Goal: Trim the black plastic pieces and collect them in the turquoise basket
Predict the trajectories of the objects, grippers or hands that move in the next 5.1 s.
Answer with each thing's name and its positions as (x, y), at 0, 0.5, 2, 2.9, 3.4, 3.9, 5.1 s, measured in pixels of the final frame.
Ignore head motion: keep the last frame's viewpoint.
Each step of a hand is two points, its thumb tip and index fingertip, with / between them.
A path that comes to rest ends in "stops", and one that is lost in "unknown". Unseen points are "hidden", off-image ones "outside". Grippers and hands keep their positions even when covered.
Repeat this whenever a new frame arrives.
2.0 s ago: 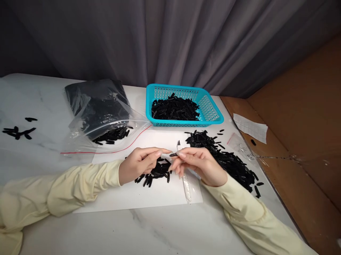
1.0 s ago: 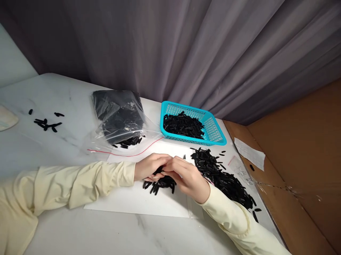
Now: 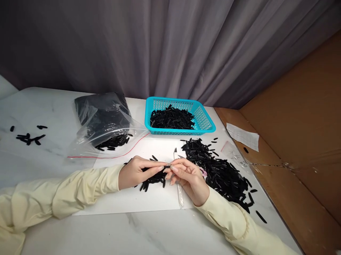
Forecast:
left hand: (160, 168)/(168, 166) (160, 167)/(169, 162) (157, 168)/(166, 163) (154, 148)/(162, 148) (157, 153)/(165, 154) (160, 169)/(168, 166) (158, 167)/(167, 163)
right hand: (173, 168)/(172, 166) (172, 168)/(170, 166) (170, 167)/(168, 165) (161, 153)/(157, 150) (156, 165)/(160, 167) (169, 164)/(168, 171) (169, 165)/(163, 170)

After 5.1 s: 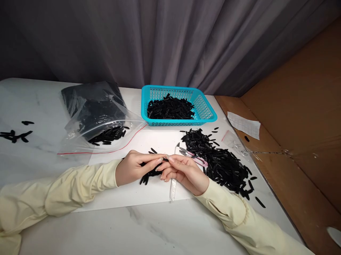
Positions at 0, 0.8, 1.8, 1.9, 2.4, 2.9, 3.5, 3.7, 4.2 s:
right hand: (169, 157)/(163, 163) (170, 158)/(166, 162) (171, 160)/(166, 162) (171, 160)/(165, 161) (171, 163)/(164, 163) (171, 167)/(164, 162) (171, 166)/(165, 161) (170, 167)/(165, 161) (168, 168)/(164, 163)

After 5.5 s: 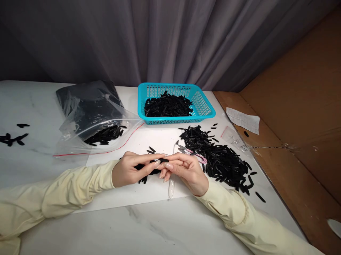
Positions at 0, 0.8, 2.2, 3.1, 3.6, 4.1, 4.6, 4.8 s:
handful of black plastic pieces: (139, 166) (137, 155) (136, 158) hidden hidden (143, 157) stops
black plastic piece: (164, 161) (183, 122) hidden hidden hidden hidden hidden hidden
black plastic piece: hidden hidden hidden (159, 152) (166, 158) stops
left hand: (155, 163)/(165, 155) (150, 135)/(163, 151) (152, 131)/(139, 157) (158, 154)/(162, 153) (163, 159)/(168, 158) (164, 161)/(166, 158) (162, 160)/(164, 158) (161, 159)/(164, 158)
right hand: (167, 164)/(164, 161) (185, 122)/(183, 121) (142, 156)/(141, 160) (163, 151)/(167, 160) (169, 157)/(170, 165) (170, 156)/(171, 166) (171, 154)/(169, 165) (170, 154)/(168, 166)

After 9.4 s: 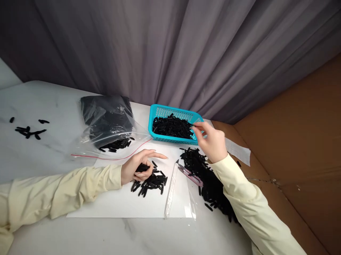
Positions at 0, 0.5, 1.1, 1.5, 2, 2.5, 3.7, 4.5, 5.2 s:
handful of black plastic pieces: (142, 168) (142, 173) (145, 174) (147, 175) (146, 176) (146, 179) hidden (145, 178) (145, 179)
black plastic piece: hidden hidden (168, 178) (168, 179) (168, 179) (169, 180) (166, 187) (167, 181) (167, 179)
left hand: (156, 151)/(168, 161) (157, 150)/(148, 176) (165, 173)/(169, 171) (164, 181)/(167, 179) (162, 180)/(167, 177) (162, 181)/(170, 177) (160, 187)/(172, 182) (161, 179)/(168, 176) (160, 177)/(168, 176)
right hand: (193, 130)/(192, 128) (147, 173)/(146, 176) (172, 175)/(172, 180) (172, 181)/(171, 179) (174, 181)/(172, 181) (173, 178)/(170, 183) (169, 186)/(169, 187) (173, 185)/(169, 182) (174, 178)/(171, 185)

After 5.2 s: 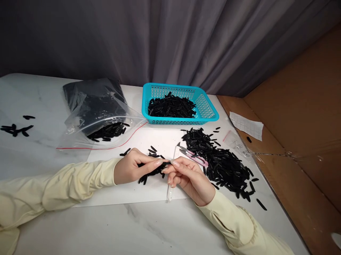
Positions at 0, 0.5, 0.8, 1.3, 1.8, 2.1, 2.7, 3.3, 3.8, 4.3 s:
white craft knife: (171, 181) (171, 181) (171, 181) (171, 181) (171, 181) (171, 181) (174, 178) (216, 156) (208, 145) (242, 151)
black plastic piece: (166, 164) (166, 163) (165, 163) (165, 164) (162, 164) (161, 158) (161, 160) (157, 161) stops
left hand: (158, 162)/(168, 160) (159, 165)/(169, 160) (158, 165)/(168, 159) (159, 165)/(169, 159) (161, 169)/(169, 166) (162, 161)/(169, 164) (165, 165)/(171, 169) (164, 166)/(169, 169) (164, 167)/(170, 174) (164, 164)/(170, 170)
right hand: (173, 162)/(170, 169) (173, 164)/(171, 166) (173, 165)/(171, 166) (172, 164)/(170, 167) (169, 168)/(165, 169) (177, 166)/(172, 164) (181, 161)/(174, 161) (185, 146)/(183, 150) (180, 154)/(180, 157) (178, 159)/(183, 162)

